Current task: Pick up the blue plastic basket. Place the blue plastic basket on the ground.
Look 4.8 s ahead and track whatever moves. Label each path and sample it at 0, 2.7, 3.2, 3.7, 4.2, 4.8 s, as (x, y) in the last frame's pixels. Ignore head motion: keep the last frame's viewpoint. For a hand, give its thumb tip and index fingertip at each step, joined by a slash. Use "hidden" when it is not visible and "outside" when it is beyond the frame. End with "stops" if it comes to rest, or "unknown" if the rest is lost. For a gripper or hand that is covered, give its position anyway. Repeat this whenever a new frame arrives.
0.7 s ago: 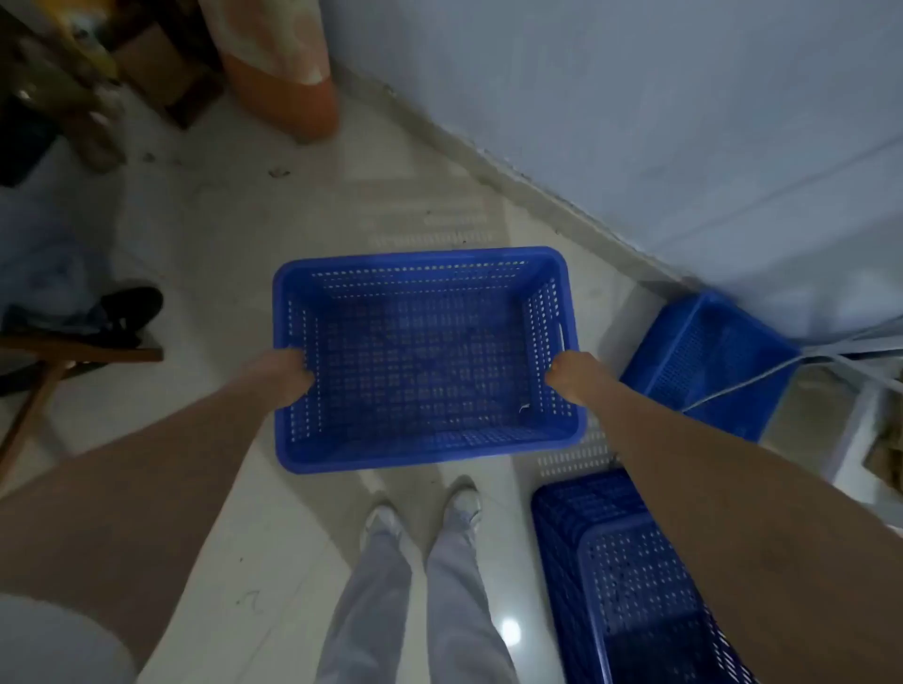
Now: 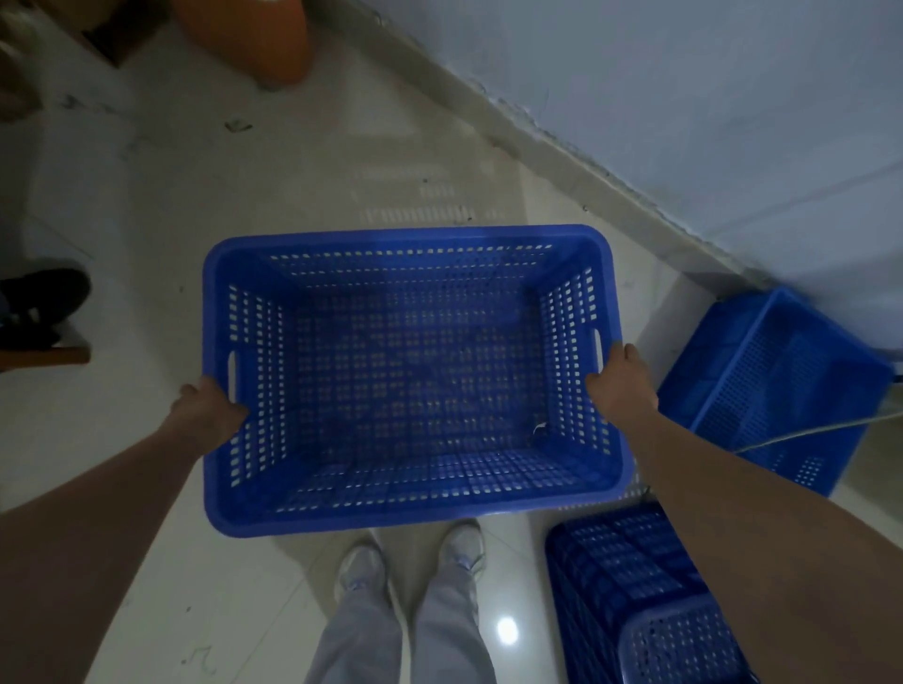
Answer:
blue perforated plastic basket: (418, 378) (564, 275) (548, 287) (553, 277) (585, 291) (585, 291)
right hand: (598, 376)/(620, 344) (828, 340)/(830, 344) (763, 333)/(775, 346) (764, 323)/(785, 339) (807, 300)/(804, 312) outside

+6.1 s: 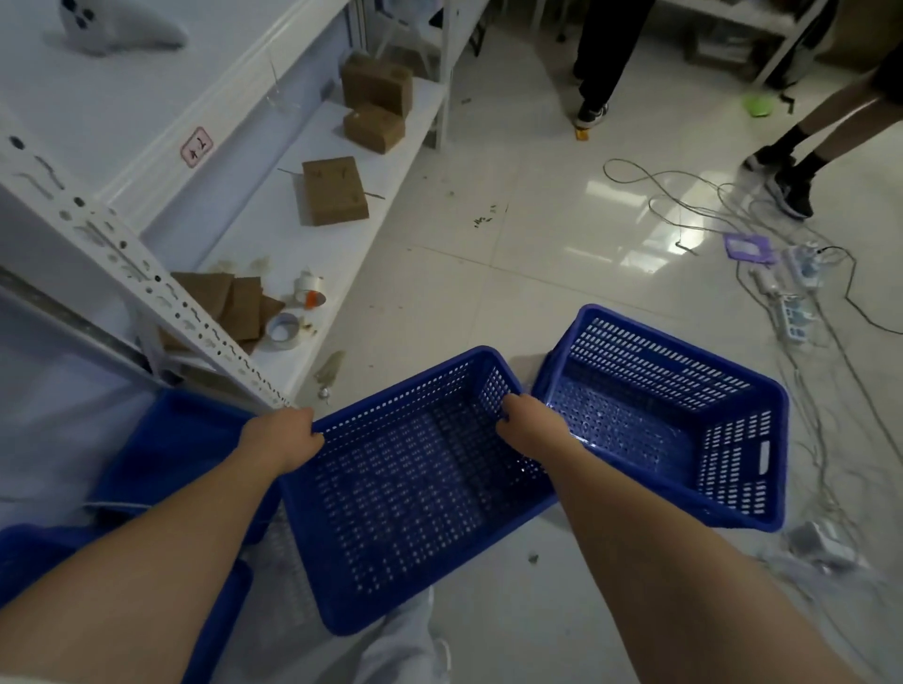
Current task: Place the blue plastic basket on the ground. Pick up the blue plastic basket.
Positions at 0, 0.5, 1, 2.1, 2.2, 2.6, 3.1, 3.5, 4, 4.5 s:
blue perforated plastic basket: (660, 417) (660, 417) (660, 417) (660, 417) (660, 417) (657, 409) (671, 410) (723, 380) (843, 293) outside
left hand: (320, 429)/(305, 435) (447, 354)/(432, 352) (608, 352)/(589, 349) (600, 350)/(584, 344) (592, 358)/(574, 342) (581, 370)/(549, 349) (590, 352)/(565, 353) (624, 298)/(607, 303) (693, 180)/(698, 181) (728, 80)/(724, 88)
right hand: (503, 419)/(510, 418) (618, 400)/(622, 406) (795, 450)/(796, 456) (784, 436)/(786, 441) (778, 439)/(786, 444) (760, 450)/(790, 452) (795, 455)/(806, 470) (891, 446)/(895, 452) outside outside

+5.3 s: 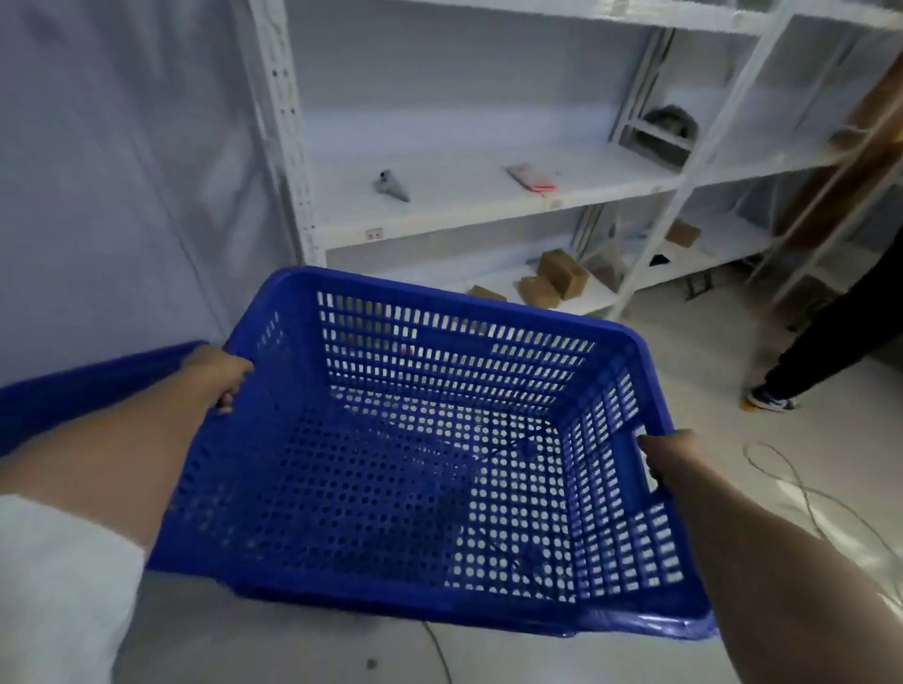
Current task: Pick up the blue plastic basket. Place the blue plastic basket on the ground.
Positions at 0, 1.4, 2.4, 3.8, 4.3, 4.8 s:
blue perforated plastic basket: (430, 458) (45, 402) outside (78, 394) (48, 366) (50, 369)
left hand: (245, 378)/(237, 384) outside outside unknown
right hand: (637, 443)/(649, 456) (230, 311)/(246, 317) (155, 282)/(166, 284) (179, 327)/(191, 324) (175, 321)/(176, 322) (178, 319)/(192, 317)

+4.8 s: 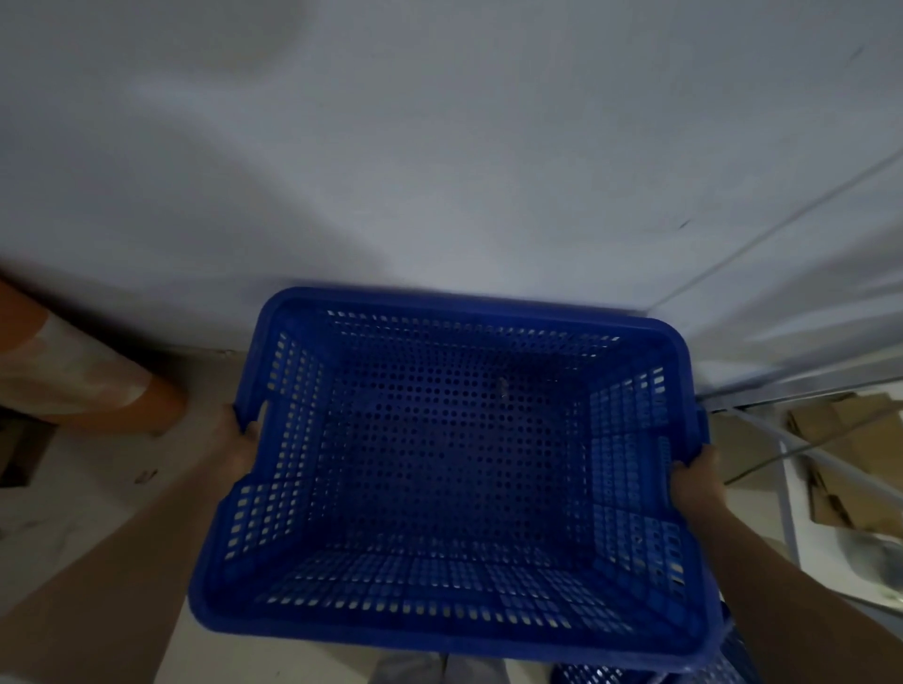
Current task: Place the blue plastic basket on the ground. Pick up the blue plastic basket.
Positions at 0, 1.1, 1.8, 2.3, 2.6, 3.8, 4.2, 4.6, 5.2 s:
blue perforated plastic basket: (459, 472) (465, 450) stops
left hand: (256, 428)/(233, 421) (427, 608)/(402, 600) (428, 603)/(401, 597) (429, 595)/(407, 586) (435, 603)/(410, 596) outside outside outside outside
right hand: (680, 468)/(694, 458) (483, 602)/(495, 602) (480, 598)/(495, 597) (475, 596)/(488, 590) (510, 617)/(514, 633) outside outside outside outside

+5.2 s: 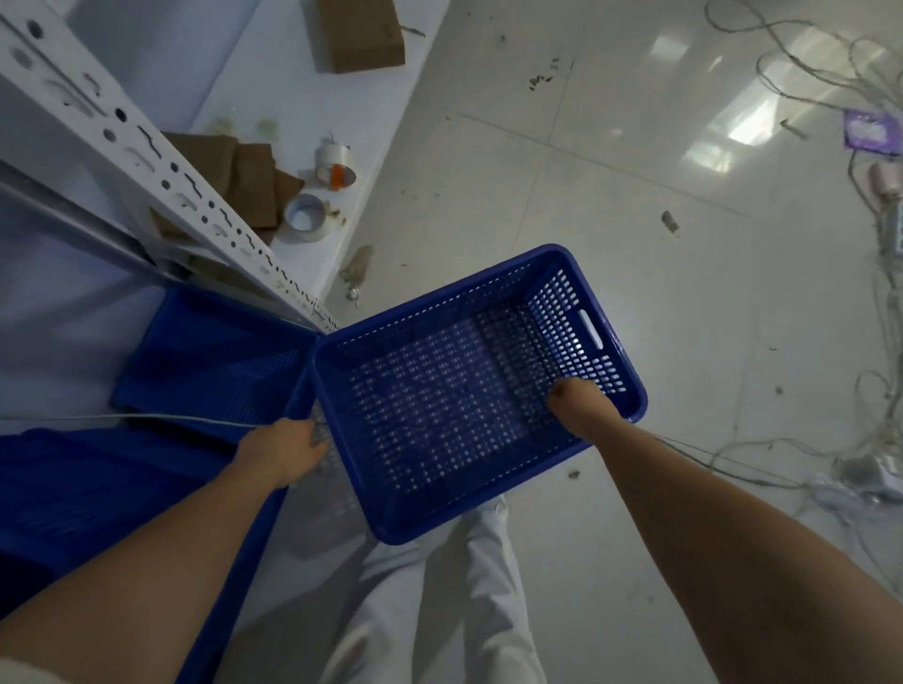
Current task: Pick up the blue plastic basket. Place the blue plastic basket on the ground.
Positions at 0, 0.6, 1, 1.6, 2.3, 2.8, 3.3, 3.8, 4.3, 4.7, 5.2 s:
blue perforated plastic basket: (468, 392) (468, 392) (472, 393) (478, 414) (459, 423) (371, 539) outside outside hidden outside outside
left hand: (325, 435)/(308, 456) (362, 420)/(341, 420) (362, 431)/(333, 433) (334, 436)/(320, 453) (134, 482)/(129, 505) outside unknown
right hand: (554, 395)/(548, 404) (572, 359)/(576, 352) (582, 347)/(608, 315) (616, 348)/(630, 352) (720, 253)/(738, 256) (755, 203)/(784, 210) (432, 317)/(474, 301) outside outside outside outside

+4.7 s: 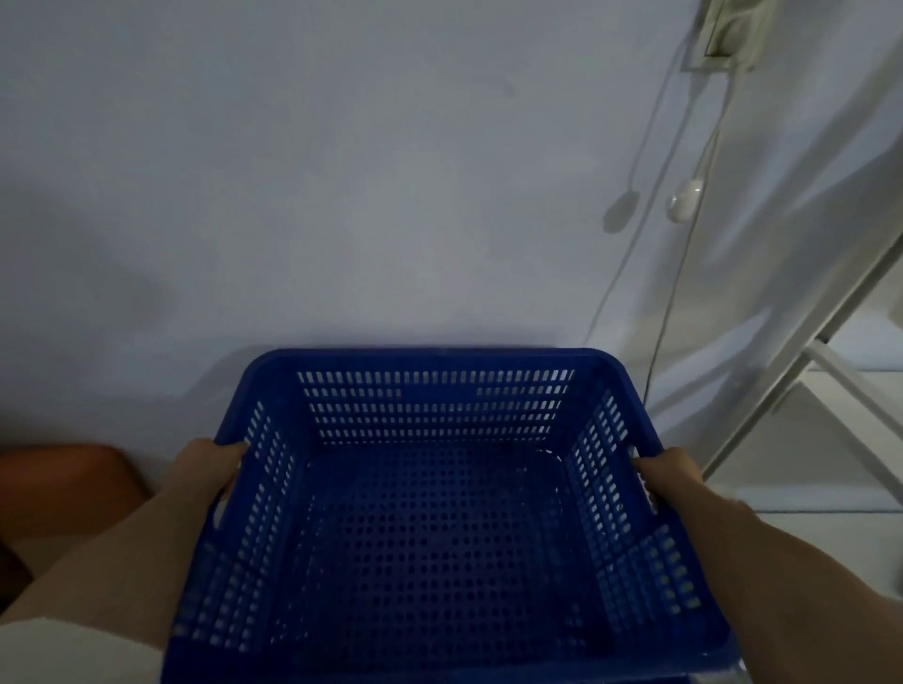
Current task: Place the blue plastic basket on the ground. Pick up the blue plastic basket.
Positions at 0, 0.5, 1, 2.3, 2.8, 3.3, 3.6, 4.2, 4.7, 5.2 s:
blue perforated plastic basket: (444, 515) (428, 503) (428, 502) (437, 503) (431, 496) (425, 489) stops
left hand: (242, 447)/(230, 470) (255, 440)/(248, 444) (257, 438)/(245, 432) (258, 453)/(245, 437) (262, 443)/(246, 432) (252, 436)/(245, 429) (255, 466)/(232, 452) (269, 511)/(244, 497) (411, 589)/(400, 601) (401, 603)/(377, 607)
right hand: (633, 465)/(646, 477) (615, 453)/(618, 456) (616, 451)/(622, 447) (622, 451)/(625, 449) (616, 444)/(621, 446) (611, 437)/(623, 441) (617, 463)/(630, 454) (613, 500)/(652, 471) (481, 573)/(505, 605) (447, 601)/(498, 615)

